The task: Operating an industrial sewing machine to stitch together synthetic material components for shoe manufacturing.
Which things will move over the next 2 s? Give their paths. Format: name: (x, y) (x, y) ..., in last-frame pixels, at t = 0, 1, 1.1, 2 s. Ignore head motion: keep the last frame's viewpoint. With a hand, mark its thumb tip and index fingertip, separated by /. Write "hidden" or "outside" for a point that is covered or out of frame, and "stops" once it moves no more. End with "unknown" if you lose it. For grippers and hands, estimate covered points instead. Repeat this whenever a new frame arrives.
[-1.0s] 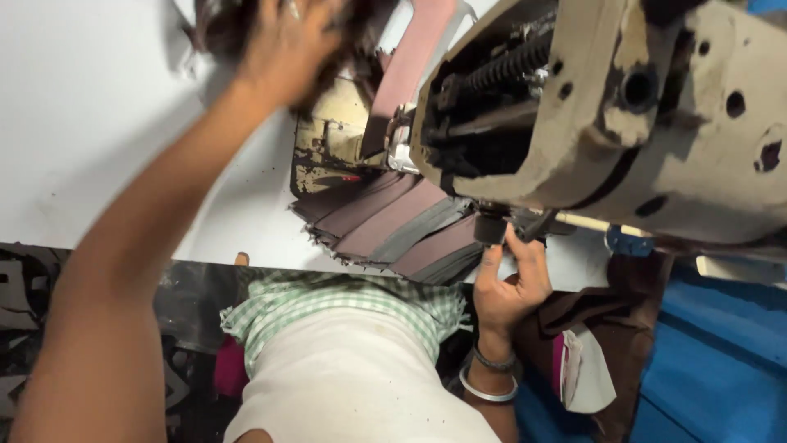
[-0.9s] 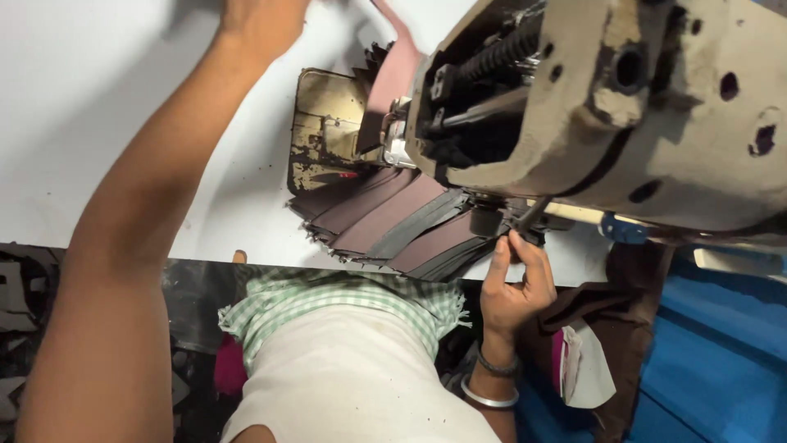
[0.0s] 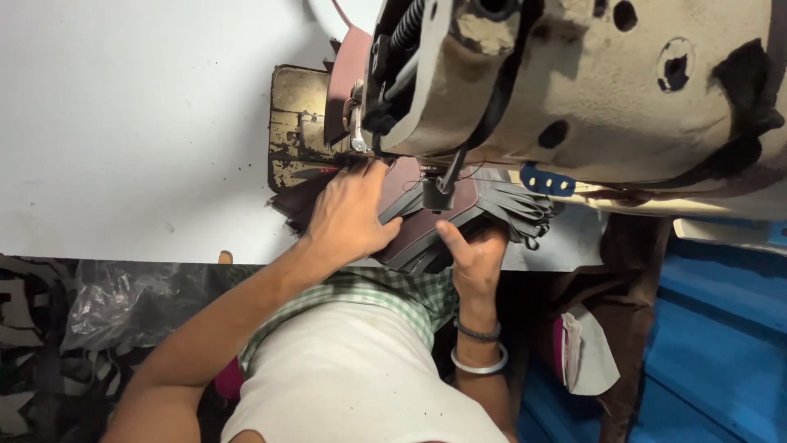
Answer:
stack of mauve and grey synthetic pieces: (421, 215) (422, 215) (422, 216) (346, 228)
left hand: (398, 220)/(383, 164) (430, 252)/(394, 184) (428, 255)/(395, 185) (373, 287)/(364, 267)
right hand: (443, 228)/(460, 199) (457, 246)/(444, 234) (475, 253)/(454, 237) (404, 243)/(429, 202)

